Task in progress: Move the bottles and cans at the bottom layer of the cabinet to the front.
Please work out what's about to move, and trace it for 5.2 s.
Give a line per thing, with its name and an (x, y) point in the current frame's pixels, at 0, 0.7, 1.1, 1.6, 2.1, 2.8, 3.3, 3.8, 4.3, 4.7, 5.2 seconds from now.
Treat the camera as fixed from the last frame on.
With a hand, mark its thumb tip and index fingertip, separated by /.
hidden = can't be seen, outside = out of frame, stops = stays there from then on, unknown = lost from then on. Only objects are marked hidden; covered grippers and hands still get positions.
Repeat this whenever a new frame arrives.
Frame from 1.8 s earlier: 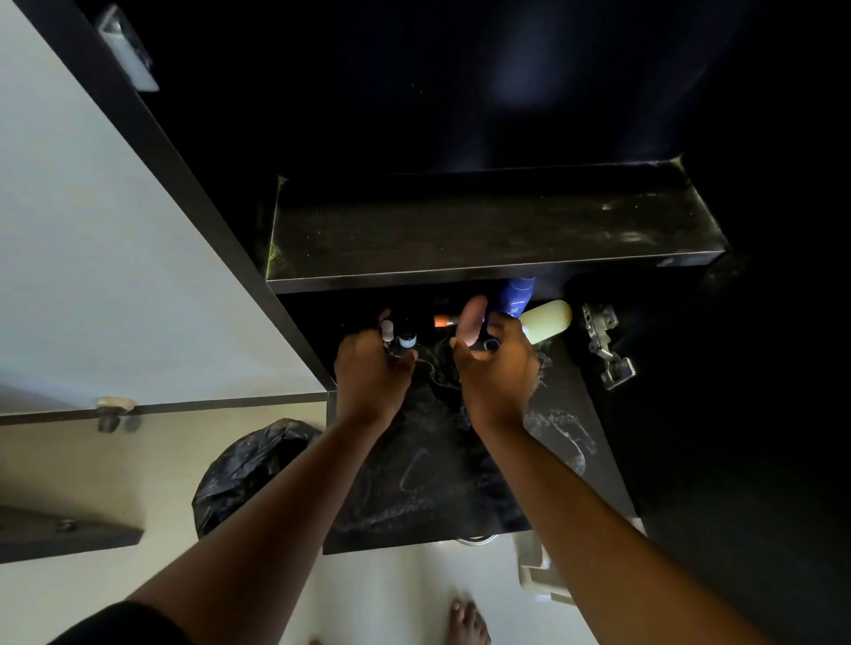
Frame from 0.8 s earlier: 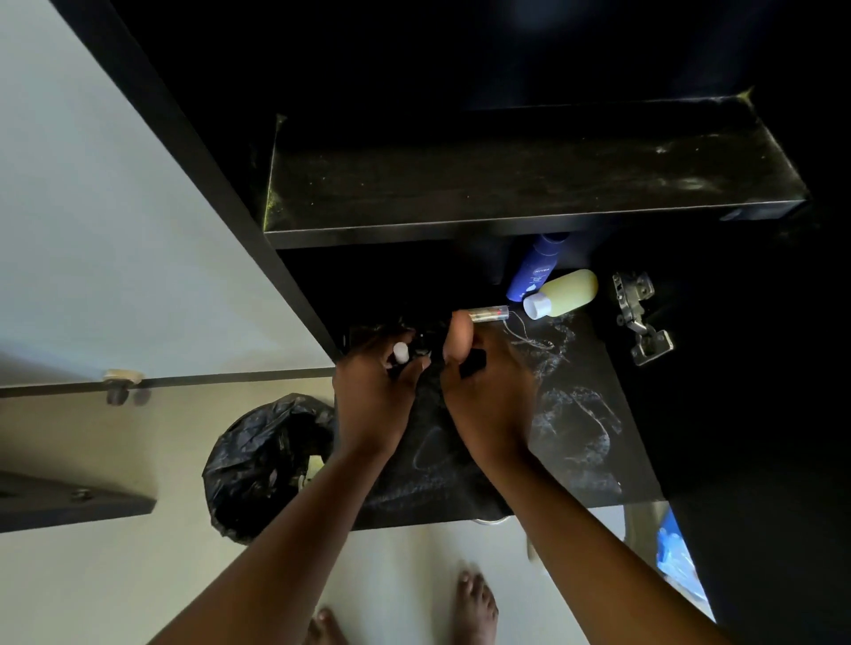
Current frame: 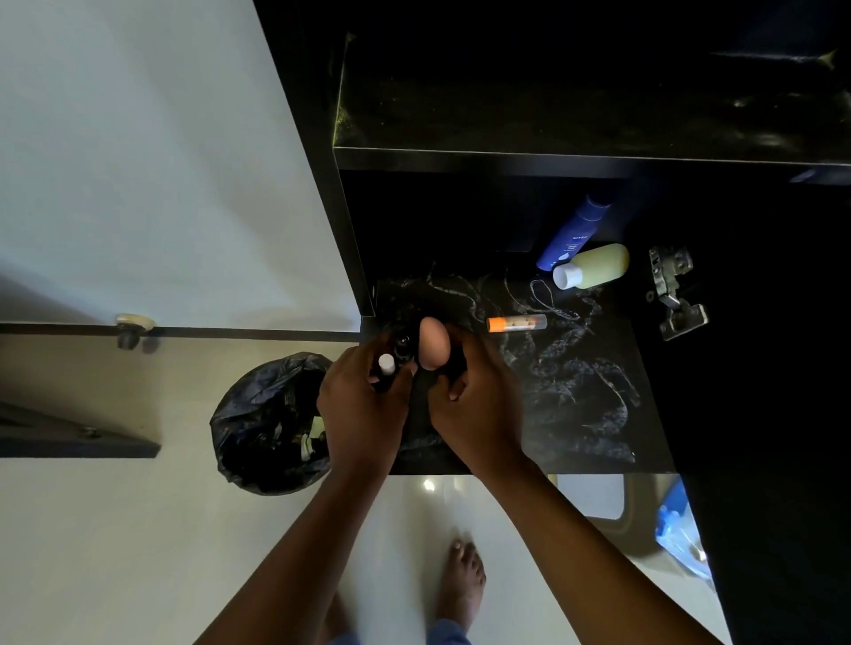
yellow bottle with white cap: (594, 266) (594, 266) (594, 266) (594, 266) (594, 266) (594, 266) (594, 266) (594, 266) (594, 266) (594, 266) (577, 268)
small tube with orange cap: (516, 323) (504, 356) (436, 392) (419, 390) (426, 386) (413, 383) (415, 384) (421, 404) (406, 388) stops
left hand: (411, 362)/(397, 342) (402, 404)/(352, 346) (393, 413)/(368, 358) (373, 394)/(363, 339) (380, 335)/(374, 283) (368, 335)/(376, 289) (356, 337)/(359, 293) (383, 411)/(390, 385) (366, 417)/(375, 382) (364, 379)/(369, 347) (580, 252)/(563, 209)
right hand: (440, 372)/(443, 329) (526, 374)/(518, 346) (428, 405)/(432, 400) (421, 399)/(424, 388) (424, 412)/(433, 398) (408, 385)/(420, 396) (404, 407)/(423, 380) (421, 409)/(424, 393) (406, 393)/(407, 383) (420, 417)/(429, 389) (572, 312)/(588, 275)

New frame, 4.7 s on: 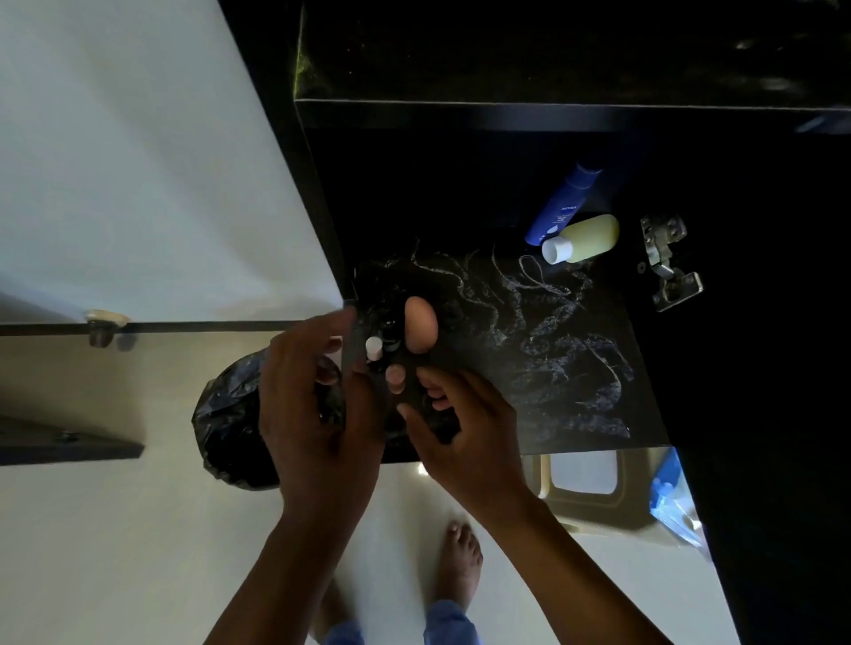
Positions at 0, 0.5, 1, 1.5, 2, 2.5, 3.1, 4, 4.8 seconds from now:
blue Nivea lotion bottle: (562, 205) (562, 205) (578, 191) (544, 190) (392, 206) (315, 288) (348, 283) (355, 288) (351, 293)
yellow bottle with white cap: (584, 239) (576, 237) (557, 252) (536, 268) (494, 252) (475, 330) (437, 370) (436, 372) (433, 375)
left hand: (349, 365)/(353, 329) (576, 219)/(556, 173) (589, 207)/(550, 182) (563, 192)/(530, 196) (411, 221)/(377, 189) (332, 304)/(296, 274) (357, 299)/(328, 268) (355, 320)/(339, 282) (324, 379)/(335, 312)
right hand: (412, 402)/(421, 373) (566, 287)/(582, 247) (567, 278)/(563, 263) (530, 296)/(541, 265) (484, 267)/(499, 242) (465, 344)/(485, 318) (428, 386)/(440, 349) (422, 390)/(440, 354) (532, 410)/(550, 356)

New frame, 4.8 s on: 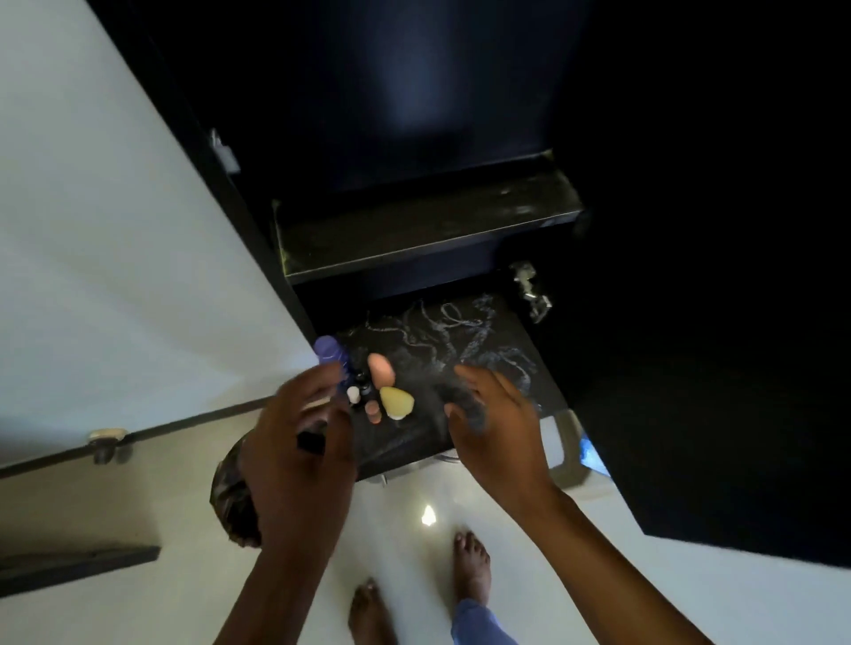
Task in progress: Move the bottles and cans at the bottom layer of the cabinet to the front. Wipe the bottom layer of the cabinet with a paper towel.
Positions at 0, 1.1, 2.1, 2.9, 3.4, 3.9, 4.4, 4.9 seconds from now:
white paper wipe: hidden (790, 462) (639, 415) (739, 424) outside outside (504, 449) (482, 349)
left hand: (333, 408)/(332, 374) outside/(818, 565) (680, 485)/(648, 435) (714, 497)/(672, 446) (826, 629)/(823, 635) outside (491, 440)/(492, 437) (480, 370)/(477, 354)
right hand: (450, 401)/(455, 369) outside/(823, 542) (638, 419)/(636, 405) (746, 404)/(745, 406) outside outside/(811, 624) (532, 474)/(545, 444) (491, 358)/(487, 341)

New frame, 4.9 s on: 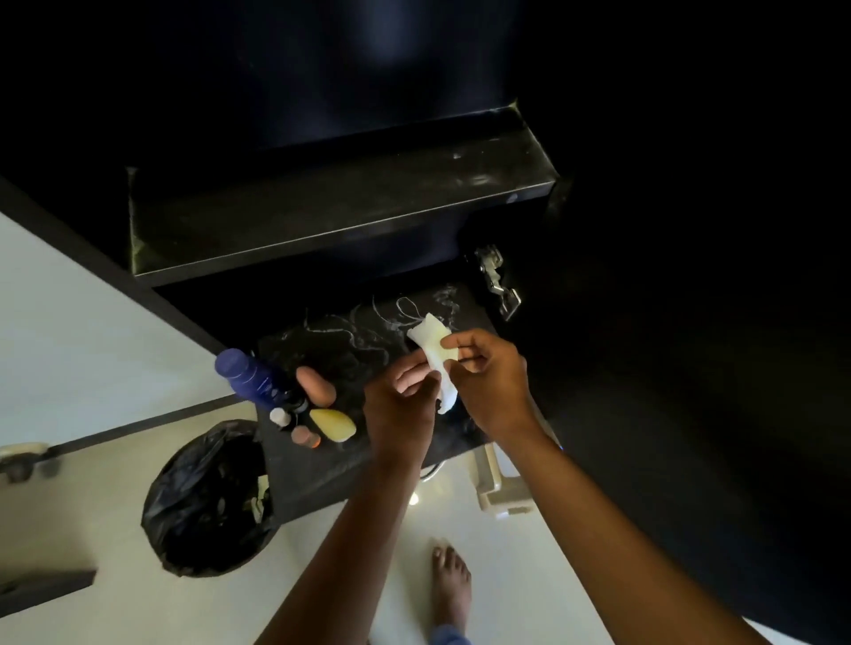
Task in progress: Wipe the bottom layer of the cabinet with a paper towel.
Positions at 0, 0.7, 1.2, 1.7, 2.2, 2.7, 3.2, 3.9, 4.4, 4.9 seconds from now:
white paper wipe: (436, 356) (425, 303) (427, 314) (433, 308) (427, 310) (376, 293) (458, 326) (462, 391) (447, 382) (476, 376)
left hand: (435, 381)/(431, 361) (443, 433)/(422, 371) (442, 416)/(396, 345) (446, 414)/(395, 342) (445, 417)/(396, 345) (445, 413)/(399, 341) (449, 421)/(399, 346) (472, 430)/(423, 356) (463, 430)/(422, 366) (472, 442)/(421, 366)
right hand: (449, 366)/(443, 346) (443, 327)/(430, 319) (448, 348)/(437, 329) (447, 348)/(440, 324) (447, 349)/(437, 317) (405, 325)/(386, 297) (465, 388)/(466, 339) (480, 435)/(468, 408) (466, 407)/(457, 392) (497, 421)/(488, 392)

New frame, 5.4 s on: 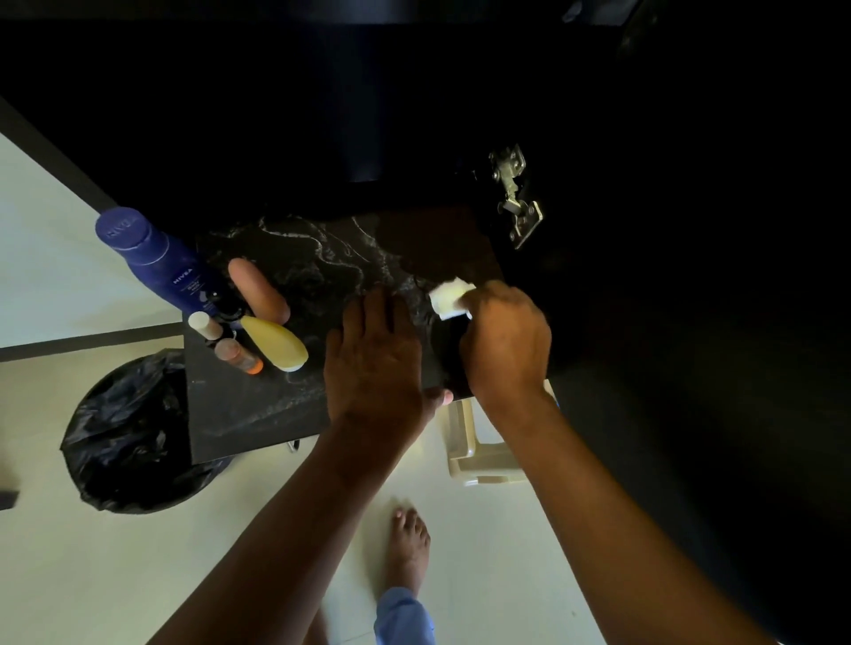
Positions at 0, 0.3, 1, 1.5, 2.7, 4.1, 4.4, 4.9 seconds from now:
white paper wipe: (451, 298) (385, 262) (370, 198) (284, 201) (348, 233) (432, 316) (366, 312) (456, 344)
left hand: (454, 388)/(397, 281) (461, 387)/(367, 280) (447, 364)/(361, 262) (447, 367)/(366, 266) (444, 364)/(350, 263) (400, 423)/(354, 348) (381, 452)/(346, 378) (401, 478)/(354, 399)
right hand: (479, 338)/(470, 315) (404, 277)/(405, 271) (405, 208)/(385, 196) (316, 207)/(302, 199) (375, 242)/(361, 227) (454, 349)/(455, 318) (389, 332)/(384, 310) (476, 368)/(479, 340)

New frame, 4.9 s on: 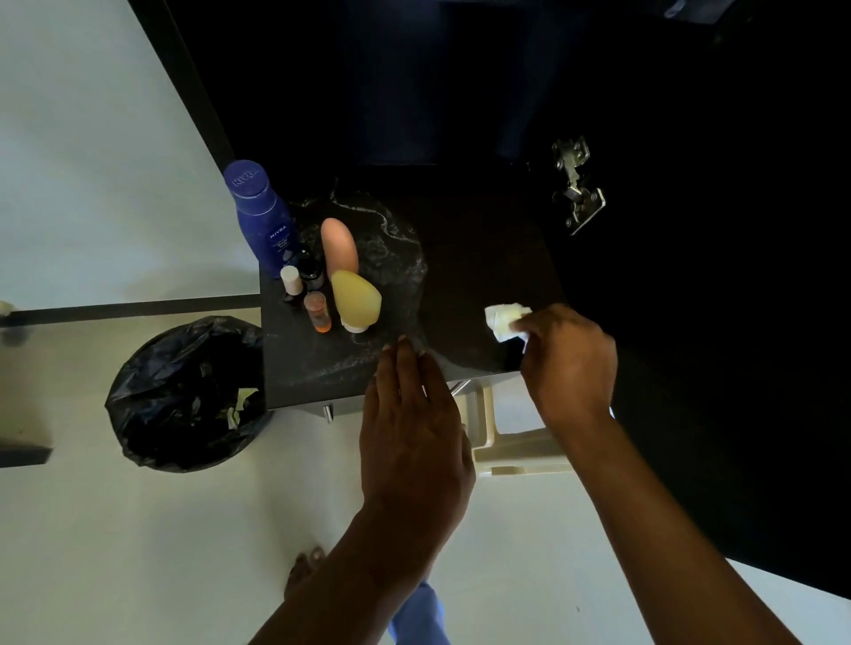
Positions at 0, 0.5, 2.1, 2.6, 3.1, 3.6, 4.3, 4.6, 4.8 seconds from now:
white paper wipe: (507, 322) (491, 344) (405, 297) (366, 197) (374, 190) (358, 212) (401, 263) (391, 243) (410, 307)
left hand: (454, 439)/(415, 363) (457, 437)/(418, 361) (468, 418)/(423, 334) (483, 405)/(427, 321) (475, 451)/(421, 370) (502, 486)/(470, 408) (479, 422)/(422, 334) (467, 435)/(411, 350) (451, 457)/(394, 370)
right hand: (526, 345)/(529, 320) (516, 384)/(514, 353) (437, 310)/(421, 298) (400, 204)/(381, 188) (404, 196)/(386, 184) (391, 215)/(369, 204) (434, 269)/(416, 259) (423, 248)/(404, 236) (441, 320)/(424, 306)

